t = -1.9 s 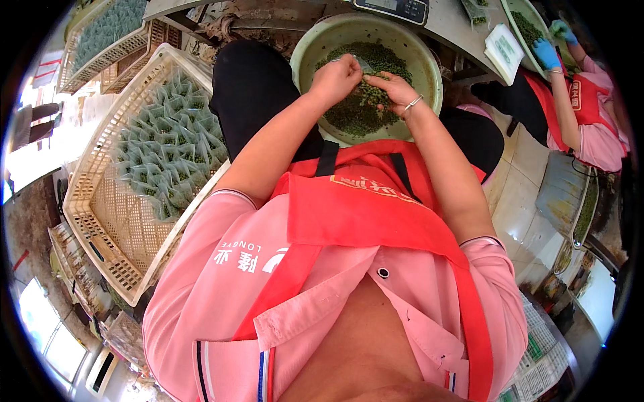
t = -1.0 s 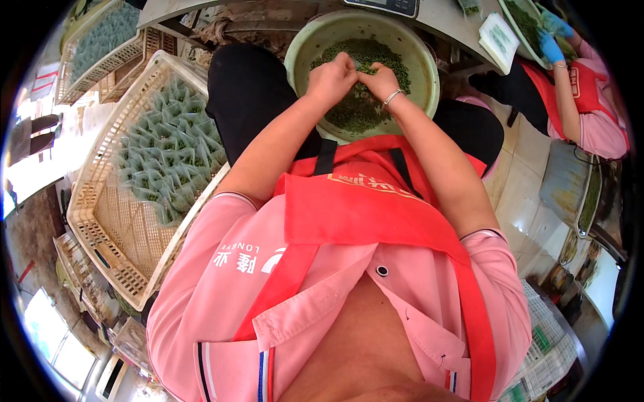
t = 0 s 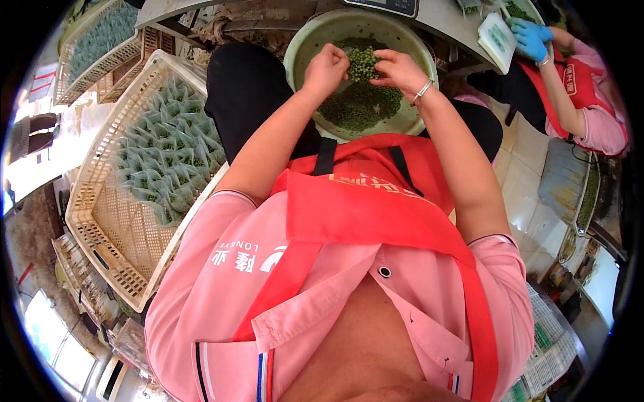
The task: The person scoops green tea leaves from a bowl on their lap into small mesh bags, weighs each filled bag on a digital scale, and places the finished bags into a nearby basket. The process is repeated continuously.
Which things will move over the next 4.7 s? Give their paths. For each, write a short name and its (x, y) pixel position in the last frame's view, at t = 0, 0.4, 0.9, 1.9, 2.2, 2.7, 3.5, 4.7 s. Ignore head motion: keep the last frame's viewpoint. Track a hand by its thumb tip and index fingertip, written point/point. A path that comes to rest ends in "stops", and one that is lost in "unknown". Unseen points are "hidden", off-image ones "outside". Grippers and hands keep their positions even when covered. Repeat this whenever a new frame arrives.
small clear bag of greens: (354, 62) (354, 62) (360, 67) (362, 51) (348, 46) (358, 67) outside outside
left hand: (345, 60)/(340, 59) (351, 57)/(348, 57) (351, 67)/(346, 64) (354, 68)/(340, 29) (343, 69)/(330, 39) (349, 86)/(348, 57) (296, 16)/(291, 6) (350, 70)/(350, 69)
right hand: (372, 65)/(372, 54) (370, 67)/(367, 61) (358, 75)/(366, 73) (372, 47)/(376, 48) (384, 43)/(377, 33) (363, 87)/(352, 78) outside (374, 60)/(374, 46)

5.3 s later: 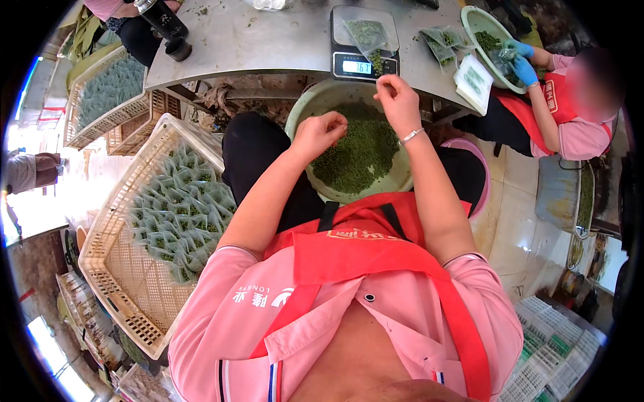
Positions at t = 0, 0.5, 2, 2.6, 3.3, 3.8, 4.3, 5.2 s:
small clear bag of greens: (365, 36) (365, 36) (365, 36) (365, 36) (365, 36) (352, 29) (315, 63) (307, 64)
left hand: (343, 129)/(342, 123) (351, 132)/(352, 125) (341, 128)/(340, 126) (340, 123)/(339, 121) (359, 151)/(359, 136) (317, 73)/(303, 59) (318, 78)/(301, 59) (311, 77)/(295, 60)
right hand: (377, 86)/(378, 83) (356, 124)/(362, 123) (362, 107)/(364, 111) (354, 128)/(351, 124) (380, 100)/(380, 88) (352, 47)/(354, 46) (326, 81)/(322, 78) (333, 73)/(323, 62)

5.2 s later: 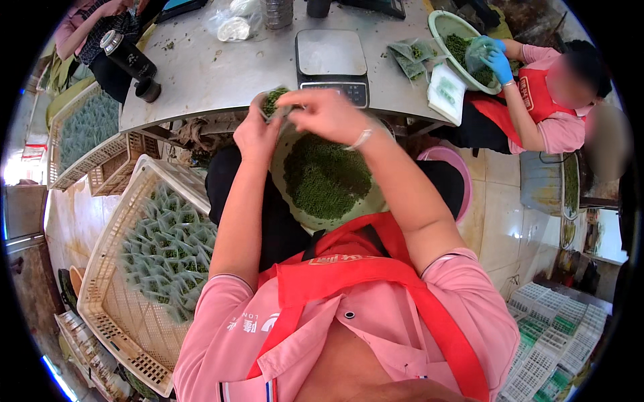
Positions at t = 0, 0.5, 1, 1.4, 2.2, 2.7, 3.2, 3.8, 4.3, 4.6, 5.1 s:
small clear bag of greens: (273, 103) (265, 98) (178, 167) (103, 300) (118, 263) hidden hidden hidden hidden hidden hidden
small clear bag of greens: (411, 58) (409, 52) (327, 67) stops
left hand: (279, 112)/(262, 95) (280, 104)/(251, 97) (170, 167)/(170, 158) (102, 298)/(100, 297) (109, 253)/(101, 257) (237, 152)/(233, 138) (297, 155)/(293, 143) (316, 166)/(313, 156) (311, 164)/(309, 151) (314, 158)/(309, 141) (317, 171)/(316, 169)
right hand: (299, 111)/(288, 100) (418, 35)/(414, 31) (353, 89)/(347, 74) (317, 176)/(311, 171) (329, 195)/(327, 185) (329, 138)/(323, 122) (331, 111)/(331, 104) (329, 125)/(328, 106) (333, 99)/(330, 88) (323, 141)/(330, 138) (332, 150)/(334, 147)

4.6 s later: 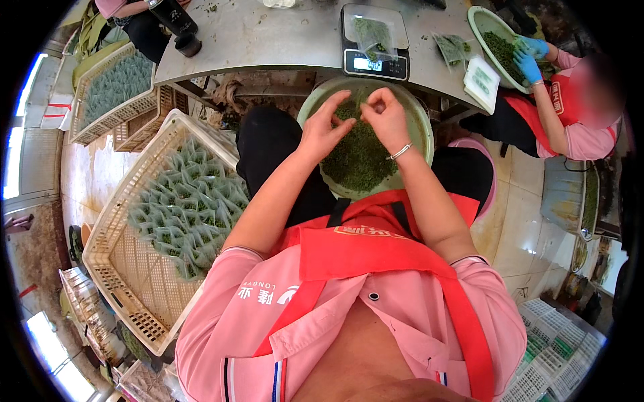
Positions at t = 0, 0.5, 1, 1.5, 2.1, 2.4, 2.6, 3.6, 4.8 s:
left hand: (352, 120)/(349, 103) (353, 134)/(352, 133) (344, 122)/(341, 119) (334, 108)/(337, 111) (350, 127)/(345, 126) (342, 126)/(338, 124) (343, 125)/(340, 124) (348, 138)/(344, 136) (341, 127)/(340, 130)
right hand: (362, 106)/(369, 104) (370, 116)/(373, 113) (387, 73)/(383, 68) (361, 114)/(355, 115) (355, 133)/(355, 131) (362, 150)/(363, 149) (371, 126)/(370, 123) (363, 82)/(363, 66) (351, 131)/(349, 130)

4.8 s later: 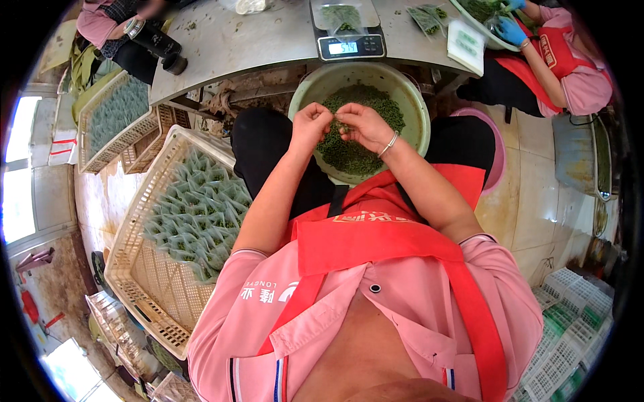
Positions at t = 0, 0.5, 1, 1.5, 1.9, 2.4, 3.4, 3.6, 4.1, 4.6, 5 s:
left hand: (329, 113)/(329, 116) (328, 112)/(328, 113) (337, 112)/(337, 113) (320, 106)/(321, 108) (326, 105)/(328, 105) (337, 112)/(337, 115) (332, 121)/(332, 121) (338, 119)/(338, 121) (346, 132)/(346, 130) (346, 95)/(340, 86) (346, 52)/(342, 43)
right hand: (339, 115)/(338, 115) (358, 68)/(352, 70) (344, 105)/(341, 104) (360, 101)/(358, 103) (343, 107)/(340, 106) (347, 111)/(346, 109) (355, 100)/(353, 98) (353, 115)/(351, 115) (386, 91)/(383, 93) (502, 95)/(480, 73) (441, 80)/(423, 72)

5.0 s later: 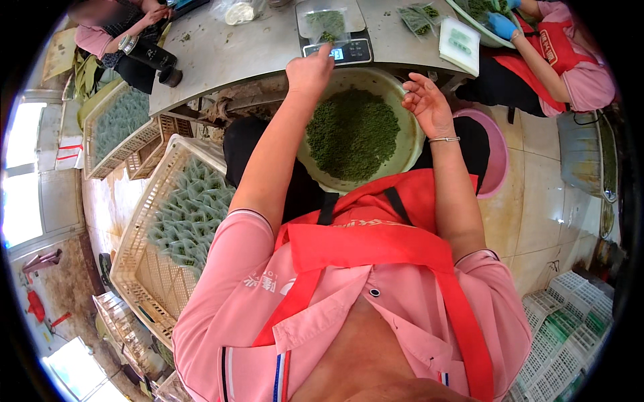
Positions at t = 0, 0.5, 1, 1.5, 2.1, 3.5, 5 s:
small clear bag of greens: (326, 25) (326, 25) (317, 20) (279, 60) (279, 66) stops
small clear bag of greens: (418, 19) (418, 19) (418, 19) (418, 19) (418, 19) (333, 16) (332, 18)
left hand: (333, 59)/(329, 50) (275, 66)/(274, 69) (281, 70)/(278, 71) (291, 76)/(276, 64) (289, 75)/(273, 64) (286, 67)/(274, 65) (279, 67)/(276, 68)
right hand: (430, 83)/(412, 76) (365, 91)/(361, 78) (331, 41)/(331, 34) (294, 77)/(292, 75) (302, 68)/(294, 65) (349, 47)/(346, 29) (346, 116)/(344, 111)

